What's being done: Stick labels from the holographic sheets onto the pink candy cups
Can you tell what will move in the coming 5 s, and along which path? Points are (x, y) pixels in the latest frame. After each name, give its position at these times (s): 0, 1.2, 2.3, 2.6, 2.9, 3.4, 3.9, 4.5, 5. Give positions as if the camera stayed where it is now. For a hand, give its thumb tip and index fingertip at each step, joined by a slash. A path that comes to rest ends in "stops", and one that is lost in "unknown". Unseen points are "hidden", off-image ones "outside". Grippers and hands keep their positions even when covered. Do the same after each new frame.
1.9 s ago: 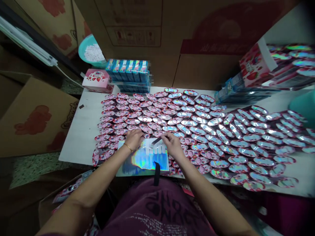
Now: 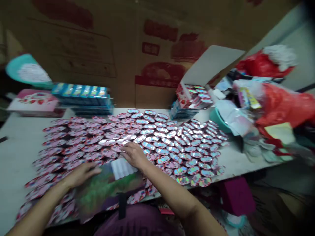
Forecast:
holographic label sheet: (109, 186) (99, 189) (97, 186) (97, 186) (98, 188) (97, 189) (105, 181) (112, 182) (112, 182)
holographic label strip: hidden (112, 155) (127, 137) hidden hidden hidden hidden hidden hidden
holographic label strip: hidden hidden hidden hidden hidden hidden (110, 162) (131, 138) (136, 126)
left hand: (104, 169)/(98, 174) (103, 157)/(106, 153) (119, 134)/(121, 128) (96, 163)/(97, 154) (89, 170)/(86, 170) (91, 168)/(86, 173) (96, 165)/(97, 161) (127, 137)/(126, 134) (131, 123)/(131, 120)
right hand: (123, 154)/(121, 148) (119, 156)/(119, 157) (135, 136)/(135, 137) (136, 136)/(138, 134) (135, 143)/(133, 139) (110, 169)/(103, 166) (116, 160)/(116, 162) (137, 138)/(137, 139) (142, 125)/(142, 127)

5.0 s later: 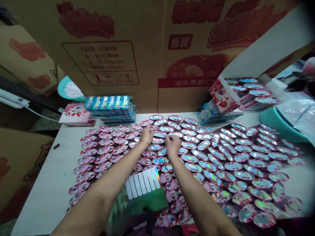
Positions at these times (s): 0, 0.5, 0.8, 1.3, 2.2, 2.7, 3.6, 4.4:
holographic label strip: hidden hidden hidden hidden (148, 150) (150, 128) hidden hidden
left hand: (154, 132)/(154, 128) (156, 129)/(158, 125) (131, 165)/(131, 160) (122, 188)/(116, 193) (144, 152)/(143, 147) (146, 129)/(143, 125) (116, 187)/(116, 180) (126, 170)/(128, 165)
right hand: (167, 135)/(166, 137) (168, 133)/(169, 134) (161, 152)/(157, 150) (129, 189)/(121, 186) (154, 148)/(155, 147) (157, 126)/(156, 127) (134, 161)/(131, 161) (138, 168)/(136, 170)

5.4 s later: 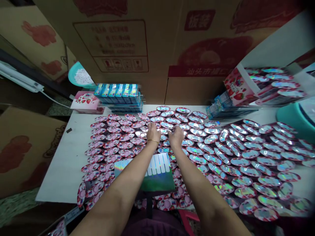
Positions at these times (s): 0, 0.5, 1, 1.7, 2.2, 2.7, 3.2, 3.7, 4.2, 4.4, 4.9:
holographic label sheet: (149, 173) (142, 178) (146, 180) (153, 186) (153, 186) (153, 186) (153, 187) (153, 183) stops
holographic label strip: hidden hidden (126, 166) (147, 142) (153, 126) hidden hidden hidden hidden hidden hidden
holographic label strip: hidden hidden hidden hidden hidden hidden hidden (144, 158) (152, 146) (154, 144) hidden
left hand: (158, 131)/(157, 124) (122, 170)/(117, 172) (126, 166)/(125, 168) (144, 142)/(143, 136) (147, 125)/(147, 119) (140, 129)/(140, 129) (136, 162)/(134, 165) (136, 155)/(138, 150) (148, 144)/(148, 140) (148, 142)/(149, 137) (136, 158)/(136, 155)
right hand: (170, 131)/(171, 129) (130, 164)/(128, 160) (128, 171)/(127, 170) (153, 142)/(153, 142) (159, 125)/(159, 126) (159, 128)/(157, 128) (142, 166)/(138, 160) (150, 158)/(149, 162) (159, 147)/(159, 151) (160, 145)/(159, 147) (154, 154)/(152, 153)

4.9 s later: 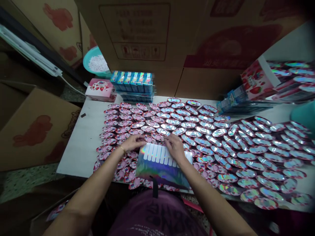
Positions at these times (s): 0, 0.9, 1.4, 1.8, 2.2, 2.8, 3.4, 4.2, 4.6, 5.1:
holographic label sheet: (163, 165) (162, 166) (164, 166) (164, 166) (164, 166) (163, 164) (189, 162) (198, 180) (198, 178) (168, 194)
holographic label strip: hidden (148, 138) (159, 113) (163, 104) (164, 104) hidden hidden hidden hidden hidden
left hand: (147, 142)/(147, 140) (144, 137)/(145, 135) (155, 114)/(154, 110) (158, 104)/(156, 100) (158, 103)/(156, 100) (144, 157)/(142, 145) (165, 177)/(162, 158) (217, 210)/(209, 198) (206, 193)/(194, 186) (165, 184)/(151, 187)
right hand: (165, 139)/(162, 139) (154, 134)/(154, 137) (165, 113)/(165, 114) (169, 101)/(168, 103) (169, 102)/(169, 101) (190, 171)/(192, 158) (237, 172)/(233, 161) (220, 190)/(212, 187) (245, 184)/(237, 182) (221, 183)/(214, 187)

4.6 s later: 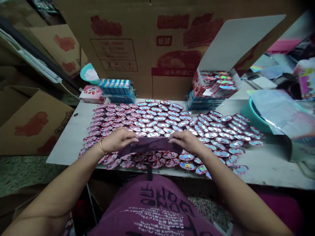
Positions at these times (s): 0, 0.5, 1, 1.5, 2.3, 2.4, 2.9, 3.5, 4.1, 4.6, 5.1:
holographic label sheet: (150, 146) (126, 155) (124, 155) (122, 150) (126, 146) (126, 146) (126, 146) (126, 146) (126, 146) (126, 146) (128, 149)
left hand: (139, 140)/(138, 142) (116, 137)/(110, 143) (136, 138)/(136, 137) (137, 133)/(135, 136) (153, 138)/(155, 135) (156, 138)/(157, 139) (157, 137)/(156, 140) (158, 137)/(156, 142) (156, 134)/(157, 140) (157, 138)/(156, 141) (146, 133)/(146, 128)
right hand: (170, 141)/(168, 142) (155, 141)/(155, 147) (141, 137)/(140, 138) (144, 140)/(141, 138) (164, 136)/(164, 138) (166, 136)/(165, 139) (165, 138)/(166, 140) (168, 137)/(167, 138) (166, 136)/(166, 138) (167, 137)/(166, 138) (168, 144)/(164, 139)

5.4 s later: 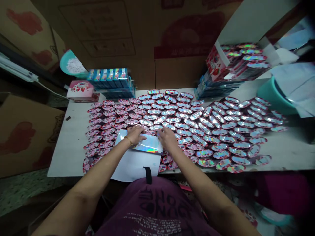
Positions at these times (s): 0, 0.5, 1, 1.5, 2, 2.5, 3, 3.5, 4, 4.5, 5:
holographic label sheet: (139, 155) (134, 157) (143, 152) (145, 151) (145, 151) (148, 153) (138, 154) stops
holographic label strip: hidden hidden hidden hidden hidden hidden hidden hidden hidden (160, 145) (157, 138)
left hand: (146, 137)/(144, 134) (143, 134)/(143, 134) (167, 148)/(166, 149) (192, 146)/(191, 150) (193, 145)/(189, 144) (155, 137)/(154, 131) (149, 132)/(146, 134) (151, 133)/(148, 134) (150, 133)/(149, 133) (157, 150)/(159, 149) (157, 140)/(156, 137)
right hand: (158, 136)/(157, 133) (159, 148)/(155, 147) (201, 147)/(200, 147) (206, 148)/(205, 147) (204, 146)/(205, 146) (175, 135)/(172, 132) (160, 143)/(158, 141) (161, 140)/(158, 136) (159, 138)/(158, 139) (158, 138)/(158, 139) (157, 139)/(159, 140)

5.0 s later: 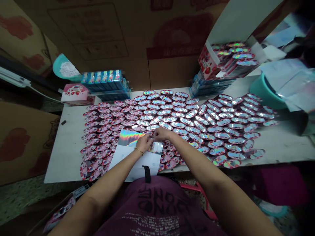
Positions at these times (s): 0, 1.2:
holographic label sheet: (137, 154) (144, 156)
holographic label strip: (153, 138) (169, 152)
left hand: (153, 139)/(153, 137) (161, 167)/(165, 156)
right hand: (153, 139)/(156, 140) (173, 147)/(172, 150)

